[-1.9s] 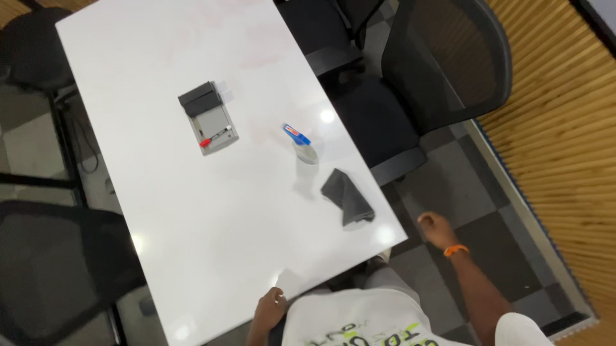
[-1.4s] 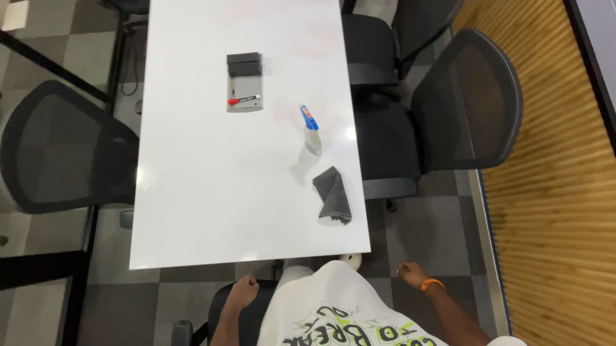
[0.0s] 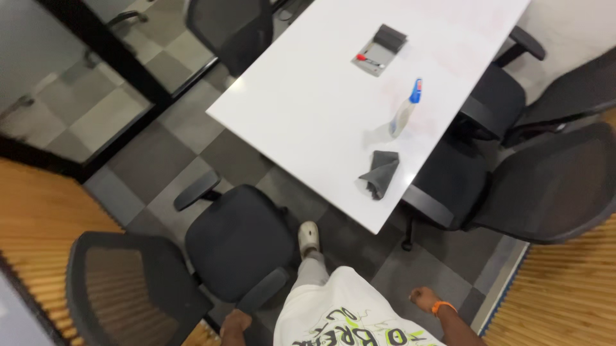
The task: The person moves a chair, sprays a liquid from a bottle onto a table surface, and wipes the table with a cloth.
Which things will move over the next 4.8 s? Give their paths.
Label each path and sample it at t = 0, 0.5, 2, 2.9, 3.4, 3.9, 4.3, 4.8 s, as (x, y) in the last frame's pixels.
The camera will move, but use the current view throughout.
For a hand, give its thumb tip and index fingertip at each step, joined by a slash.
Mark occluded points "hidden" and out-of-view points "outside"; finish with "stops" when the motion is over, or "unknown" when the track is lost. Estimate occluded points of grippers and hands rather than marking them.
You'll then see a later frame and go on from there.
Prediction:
black mesh-back office chair: (207, 261) (202, 269) (202, 264) (222, 247) (234, 219) (248, 204) stops
left hand: (246, 317)/(239, 315) (207, 337)/(188, 336) (127, 313)/(103, 311) (171, 312)/(142, 313) (181, 271)/(152, 265) (190, 244)/(159, 240) stops
right hand: (403, 291)/(404, 294) (377, 286)/(379, 287) (265, 343)/(268, 326) (205, 338)/(202, 310) (215, 295)/(214, 269) (220, 270)/(222, 249) (237, 269)/(246, 249) outside

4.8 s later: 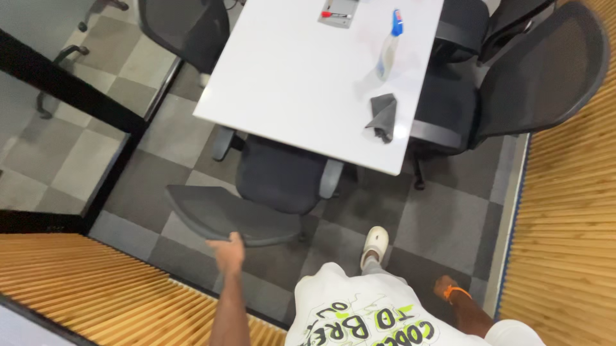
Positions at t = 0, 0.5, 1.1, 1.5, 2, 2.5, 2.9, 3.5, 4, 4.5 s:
black mesh-back office chair: (472, 106) (472, 106) (472, 106) (472, 106) (472, 106) (472, 107) (472, 104) (479, 133) (498, 167) (510, 204)
clear spray bottle with blue nozzle: (389, 48) (389, 48) (389, 48) (384, 43) (404, 67) (424, 85) (422, 96) (411, 110) (406, 113) (405, 123)
left hand: (233, 235)/(204, 244) (265, 202)/(244, 197) (367, 118)/(362, 107) (390, 51)/(377, 32) (416, 64)/(402, 59) (436, 80)/(418, 76) (434, 95)/(416, 86) (424, 109)/(410, 99) (417, 115)/(407, 102) (417, 126)/(407, 112)
right hand: (429, 283)/(434, 283) (443, 193)/(443, 188) (476, 249)/(484, 250) (486, 235)/(487, 240) (553, 207)/(552, 211) (573, 90)/(566, 90) (569, 94)/(565, 92) (569, 145)/(572, 143) (577, 198)/(579, 200) (570, 253)/(571, 261)

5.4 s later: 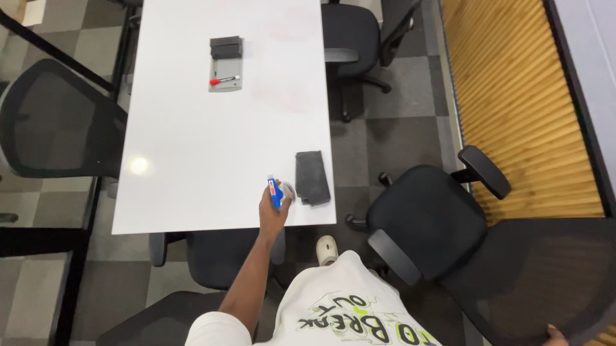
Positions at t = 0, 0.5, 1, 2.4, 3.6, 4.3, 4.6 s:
black mesh-back office chair: (457, 240) (442, 209) (425, 174) stops
clear spray bottle with blue nozzle: (279, 192) (251, 198) (237, 190) (376, 60) (332, 15) outside (342, 9)
dark gray folded cloth: (312, 178) (312, 178) (312, 178) (312, 178) (303, 164) (292, 151) (298, 153)
left hand: (290, 194)/(277, 183) (262, 198)/(249, 188) (250, 190)/(236, 182) (349, 84)/(338, 83) (305, 162)/(293, 162) (303, 148)/(288, 158) (331, 125)/(318, 133)

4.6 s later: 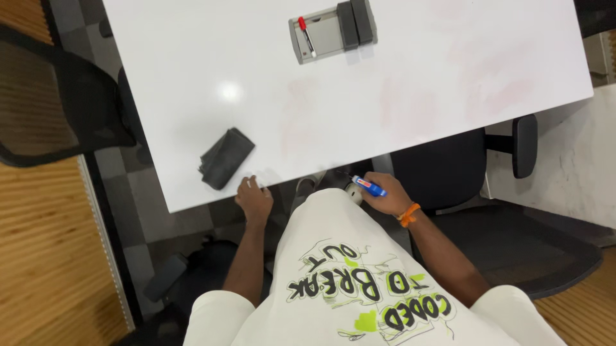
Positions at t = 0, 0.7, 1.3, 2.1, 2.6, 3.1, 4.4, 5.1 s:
clear spray bottle with blue nozzle: (368, 192) (391, 206) (395, 214) (439, 221) (457, 229) (433, 235) (377, 272) (391, 272)
left hand: (265, 190)/(252, 177) (294, 231)/(288, 222) (298, 229)/(293, 222) (304, 220)/(299, 211) (305, 224)/(300, 214) (299, 226)/(295, 217) (261, 208)/(260, 200) (253, 205)/(251, 197)
right hand: (361, 189)/(367, 188) (380, 199)/(388, 200) (379, 204)/(381, 203) (435, 206)/(438, 206) (462, 198)/(456, 204) (418, 221)/(425, 226) (386, 248)/(386, 260) (422, 255)/(416, 259)

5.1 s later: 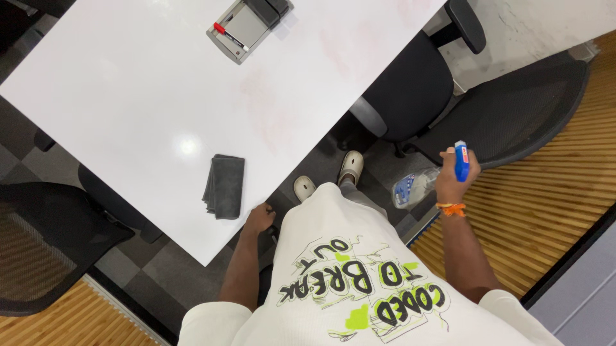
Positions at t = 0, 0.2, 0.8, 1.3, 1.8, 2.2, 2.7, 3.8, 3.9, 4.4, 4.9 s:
clear spray bottle with blue nozzle: (433, 181) (436, 179) (425, 174) (448, 155) (476, 95) (468, 63) (450, 21) (341, 86) (314, 82) (188, 104) (171, 115)
left hand: (276, 212)/(270, 207) (275, 210)/(269, 206) (275, 210)/(269, 205) (279, 204)/(272, 200) (311, 179)/(303, 177) (335, 167)/(326, 166) (334, 171)/(324, 170) (267, 186)/(246, 187) (257, 188)/(237, 188) (242, 195)/(219, 186) (240, 193)/(218, 186)
right hand: (450, 148)/(447, 156) (450, 148)/(448, 159) (431, 147)/(434, 159) (470, 121)/(465, 132) (494, 58)/(490, 67) (470, 32)/(476, 39) outside (327, 79)/(325, 65) (301, 75)/(301, 61) (177, 115)/(167, 93) (176, 122)/(151, 91)

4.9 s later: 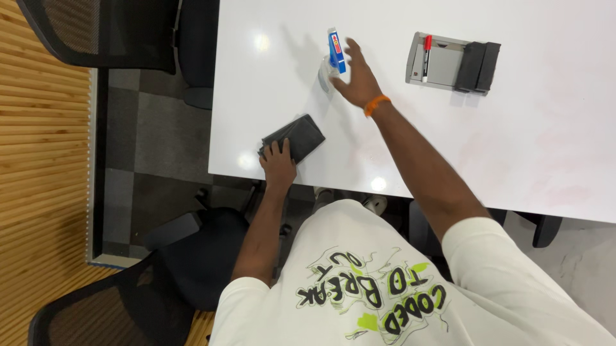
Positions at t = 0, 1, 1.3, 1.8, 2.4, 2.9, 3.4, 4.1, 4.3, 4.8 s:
dark gray folded cloth: (293, 140) (350, 112) (359, 97) (356, 134) (354, 178) (354, 176) (349, 162) (390, 146) (398, 80) (364, 63)
left hand: (293, 163)/(286, 140) (361, 123)/(363, 101) (373, 105)/(370, 80) (371, 137)/(355, 115) (358, 185)/(345, 165) (321, 168)/(328, 153) (305, 148)/(310, 137) (338, 145)/(341, 127) stops
right hand: (333, 80)/(349, 40) (429, 251)/(444, 239) (437, 263)/(451, 252) (443, 261)/(453, 250) (429, 221)/(428, 208) (364, 203)/(356, 167) (359, 179)/(350, 160) (396, 164)/(395, 140) (406, 97)/(405, 74) (367, 87)/(360, 67)

